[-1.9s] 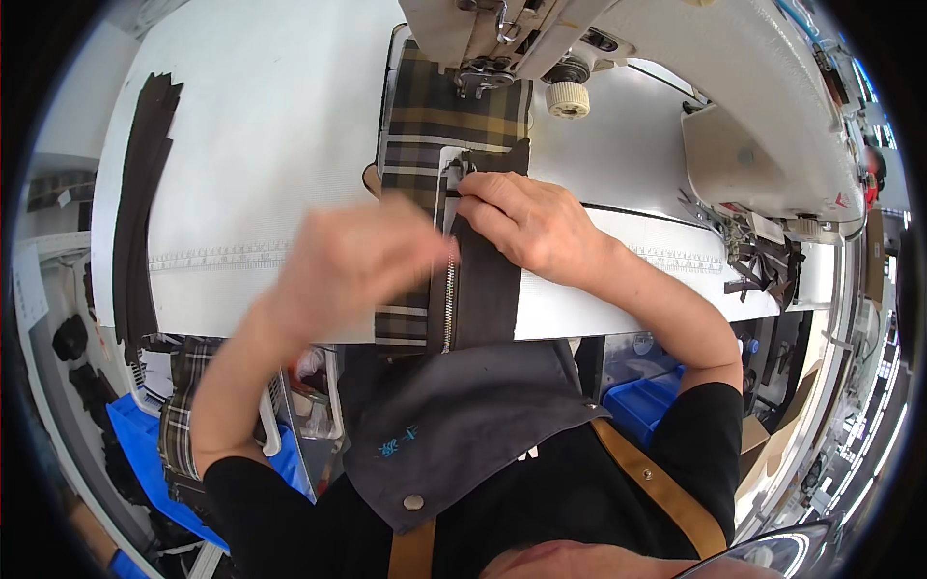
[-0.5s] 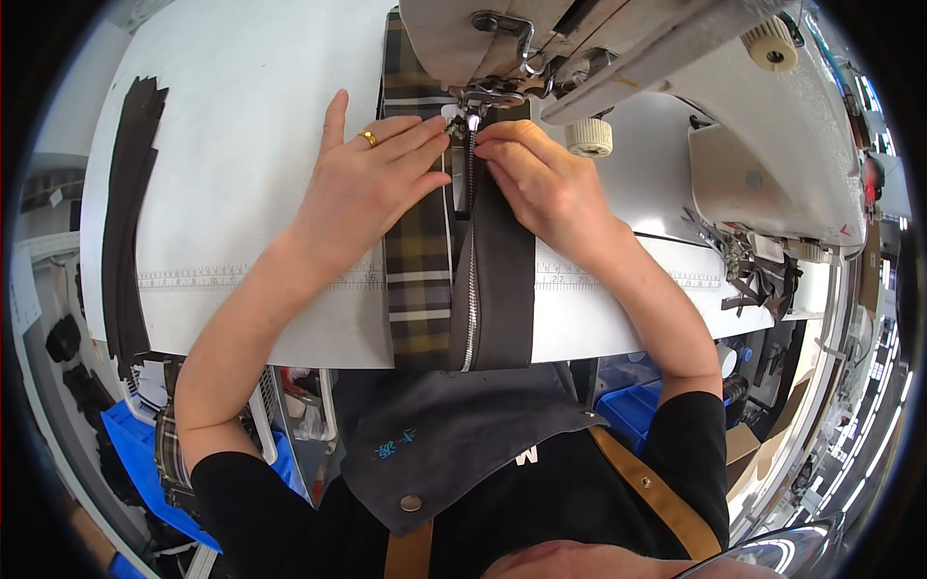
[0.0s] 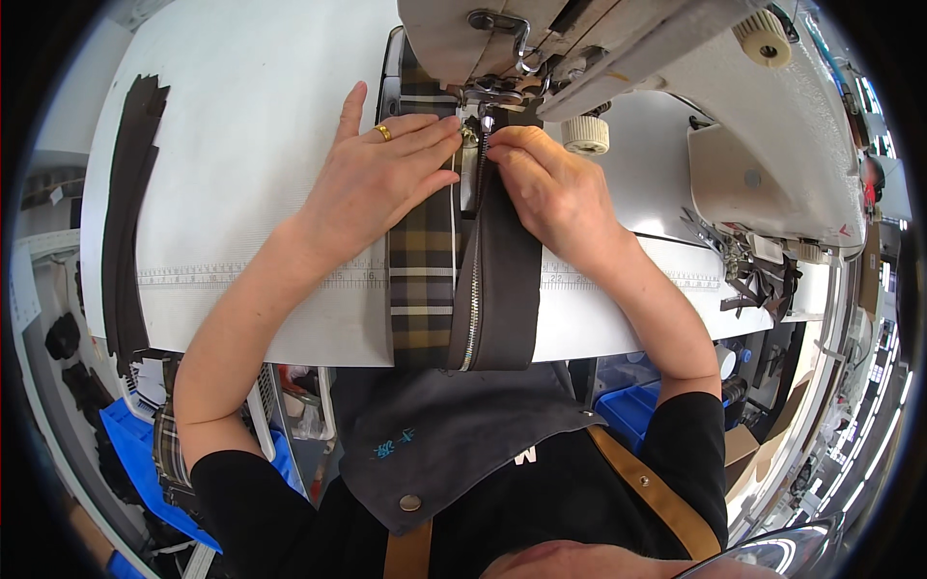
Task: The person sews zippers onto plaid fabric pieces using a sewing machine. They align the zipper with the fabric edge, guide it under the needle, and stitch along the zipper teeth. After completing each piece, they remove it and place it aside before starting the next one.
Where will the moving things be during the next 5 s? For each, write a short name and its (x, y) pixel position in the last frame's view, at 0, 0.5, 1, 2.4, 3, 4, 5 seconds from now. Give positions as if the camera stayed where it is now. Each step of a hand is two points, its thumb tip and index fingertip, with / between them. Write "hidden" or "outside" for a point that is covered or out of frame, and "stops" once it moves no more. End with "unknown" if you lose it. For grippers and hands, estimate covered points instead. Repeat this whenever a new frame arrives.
plaid fabric panel with zipper: (461, 232) (462, 232) (461, 238) (467, 225) (460, 236) (475, 253) (478, 248)
dark lining strip: hidden hidden hidden (148, 229) (339, 298) (407, 258) (412, 252)
left hand: (443, 176)/(452, 138) (441, 178)/(455, 143) (433, 222)/(443, 195) (173, 186)/(166, 165) (280, 279)/(303, 224) (416, 165)/(447, 140) (408, 171)/(458, 146)
right hand: (508, 164)/(504, 157) (498, 172)/(501, 162) (471, 194)/(468, 159) (487, 182)/(478, 151) (475, 183)/(470, 155) (472, 194)/(479, 162) (477, 201)/(485, 159)

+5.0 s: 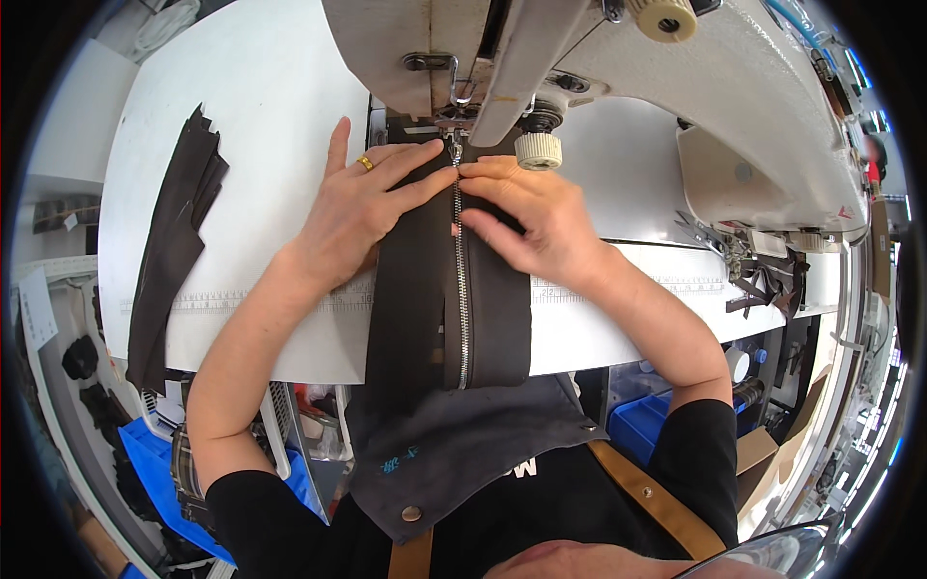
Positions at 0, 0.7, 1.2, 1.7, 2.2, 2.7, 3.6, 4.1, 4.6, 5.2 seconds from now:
plaid fabric panel with zipper: (472, 268) (474, 269) (470, 266) (471, 266) (463, 270) (470, 268) (477, 267) (476, 267) (474, 266) (469, 288)
left hand: (402, 199)/(447, 171) (422, 222)/(448, 172) (422, 215)/(445, 162) (411, 206)/(451, 161) (427, 221)/(444, 163) (396, 201)/(449, 160) (425, 217)/(452, 166) (411, 202)/(453, 160) (398, 183)/(447, 158) (409, 343)/(418, 332)
right hand: (468, 223)/(473, 181) (467, 213)/(483, 144) (551, 227)/(575, 143) (869, 228)/(862, 215) (483, 139)/(467, 106) (489, 132)/(486, 134) (472, 142)/(470, 120) (477, 146)/(480, 134) (503, 154)/(467, 124) (507, 334)/(487, 304)

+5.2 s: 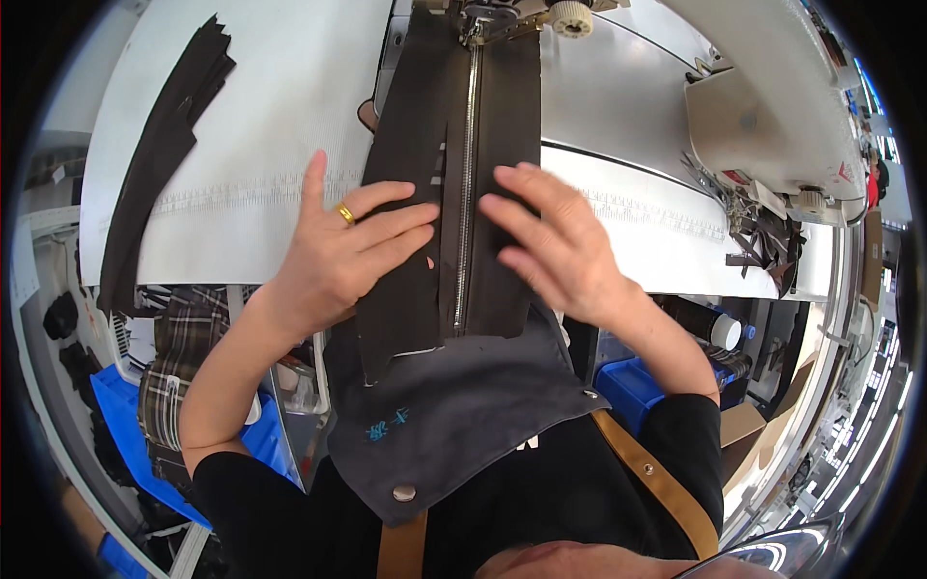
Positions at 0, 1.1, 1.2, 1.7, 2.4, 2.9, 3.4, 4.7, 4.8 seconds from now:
plaid fabric panel with zipper: (475, 188) (480, 188) (482, 185) (481, 185) (482, 151) (481, 127) (463, 170) (467, 136) (467, 136)
dark lining strip: (406, 181) (429, 187) (430, 182) (429, 186) (431, 166) (431, 155) (429, 48) (430, 26) (430, 26)
left hand: (404, 246)/(416, 233) (423, 265)/(445, 238) (408, 244)/(443, 226) (443, 130)/(453, 84) (441, 117)/(462, 76) (443, 127)/(457, 79) (443, 122)/(458, 80) (435, 79)/(449, 63) (436, 77)/(445, 63)
right hand: (510, 245)/(494, 205) (479, 293)/(465, 253) (479, 294)/(463, 252) (477, 299)/(462, 261) (478, 300)/(462, 250) (498, 244)/(467, 203) (498, 168)/(469, 137) (485, 83)/(481, 68) (484, 86)/(479, 71)

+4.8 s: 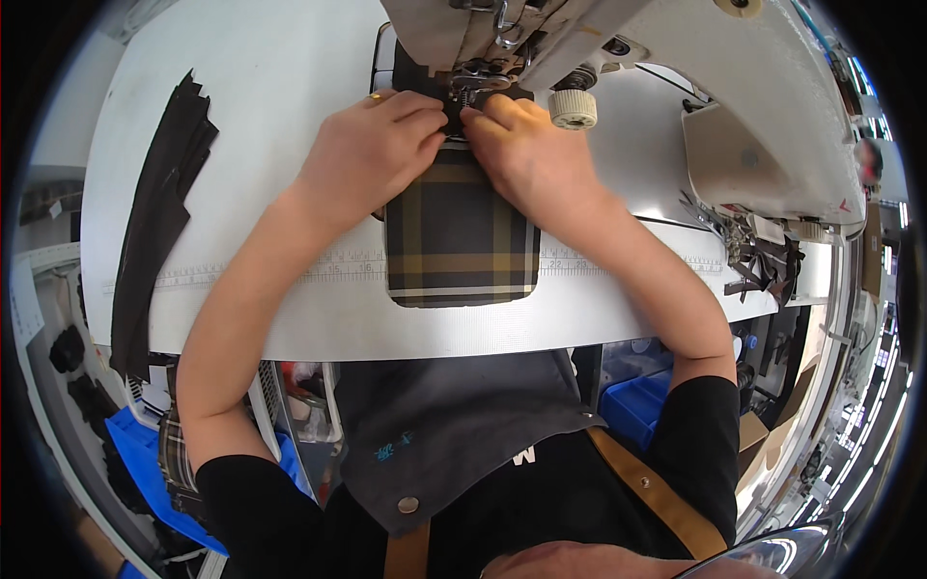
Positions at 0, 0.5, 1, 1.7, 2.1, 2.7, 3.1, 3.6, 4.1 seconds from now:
plaid fabric panel with zipper: (463, 195) (459, 197) (448, 190) (460, 185) (467, 196) (463, 193) (455, 198) (450, 195) (431, 198)
dark lining strip: (417, 78) (413, 80) (415, 107) (421, 115) (414, 75) (422, 103) (415, 107) (413, 75) (411, 114)
left hand: (428, 135)/(436, 120) (437, 143)/(437, 122) (423, 59)/(430, 41) (414, 46)/(417, 34) (434, 146)/(443, 116) (444, 109)/(439, 106) (444, 109)/(441, 102) (436, 132)/(444, 123) (440, 116)/(439, 110)
right hand: (478, 138)/(471, 122) (482, 156)/(491, 148) (479, 107)/(469, 116) (597, 186)/(587, 170) (487, 142)/(479, 122) (512, 122)/(513, 116) (482, 169)/(469, 139) (474, 183)/(465, 139) (470, 253)/(456, 204)

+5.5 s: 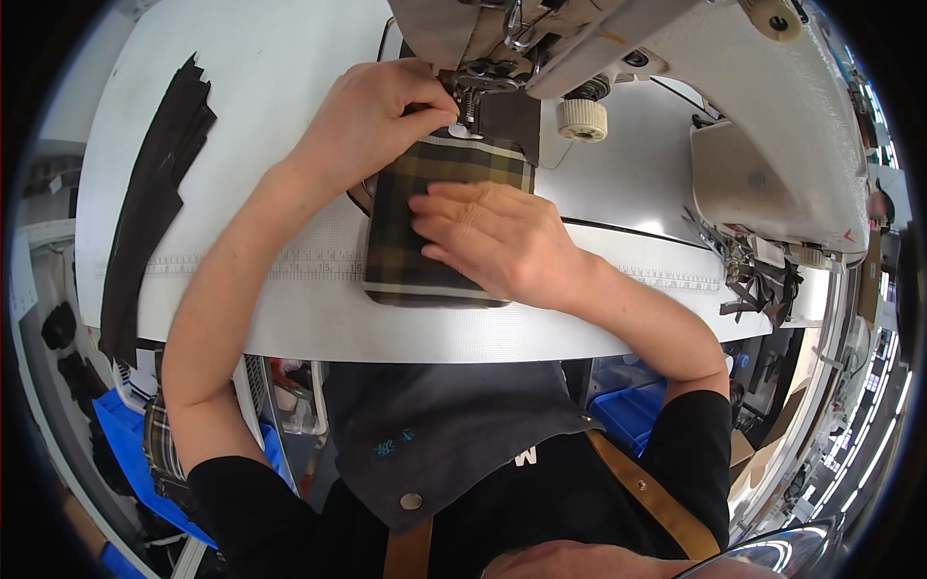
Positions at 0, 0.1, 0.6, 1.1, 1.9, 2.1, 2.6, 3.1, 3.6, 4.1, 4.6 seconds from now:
plaid fabric panel with zipper: (427, 174) (414, 216) (449, 200) (447, 200) (446, 185) (447, 181) (448, 173) (449, 174) (448, 168) (448, 176) (453, 165)
left hand: (446, 114)/(439, 110) (442, 120)/(441, 112) (419, 135)/(445, 124) (419, 133)/(446, 120) (421, 117)/(448, 111) (421, 116)/(447, 108) (421, 111)/(445, 107) (412, 111)/(438, 107) (414, 107)/(440, 103) (415, 109)/(444, 105) (410, 95)/(422, 88)
right hand: (433, 250)/(427, 212) (426, 264)/(414, 203) (508, 150)/(469, 124) (512, 162)/(467, 128) (513, 154)/(480, 124) (512, 146)/(482, 125) (880, 213)/(880, 197) (856, 253)/(849, 235) (857, 264)/(851, 243) (846, 286)/(838, 267) (693, 227)/(700, 210)

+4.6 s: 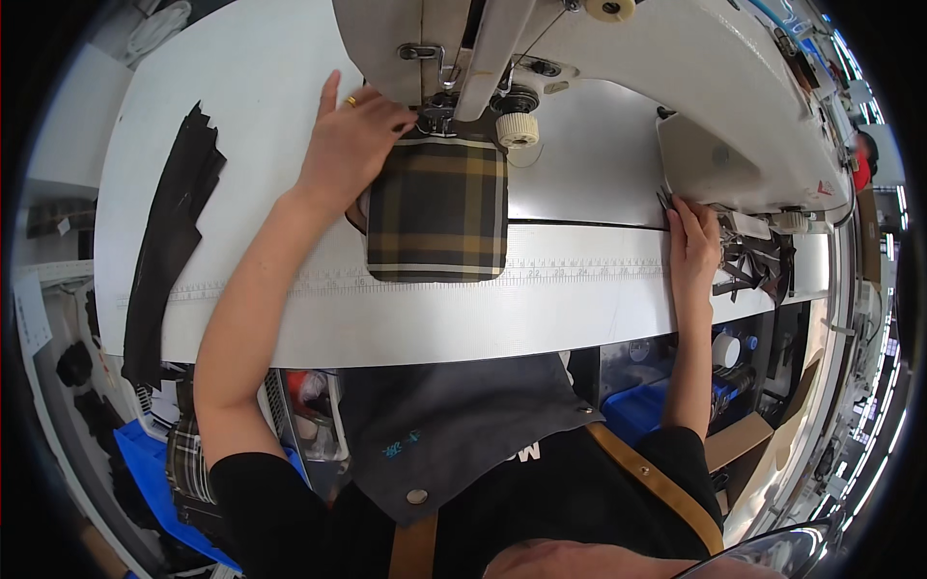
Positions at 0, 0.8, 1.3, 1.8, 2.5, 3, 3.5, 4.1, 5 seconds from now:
plaid fabric panel with zipper: (437, 188) (373, 289) (366, 283) (372, 283) (347, 263) (359, 261) (332, 299) (283, 342) (206, 457)
dark lining strip: hidden (294, 265) (287, 262) (301, 274) (307, 280) hidden hidden hidden hidden
thread snips: (672, 207) (497, 254) (442, 275) (489, 219) (571, 234) hidden hidden hidden hidden
left hand: (392, 129)/(402, 122) (386, 358)/(389, 355) (389, 352)/(392, 349) (397, 372)/(400, 365) (405, 375)/(412, 367) (286, 251)/(312, 210) (280, 286)/(267, 250) (273, 365)/(261, 338) (206, 407)/(189, 396)
right hand: (673, 215)/(676, 198) (504, 255)/(508, 234) (455, 268)/(450, 253) (490, 223)/(490, 204) (492, 301)/(507, 271) (484, 389)/(458, 379) (484, 319)/(475, 307) (315, 269)/(317, 265) (341, 261)/(333, 249)

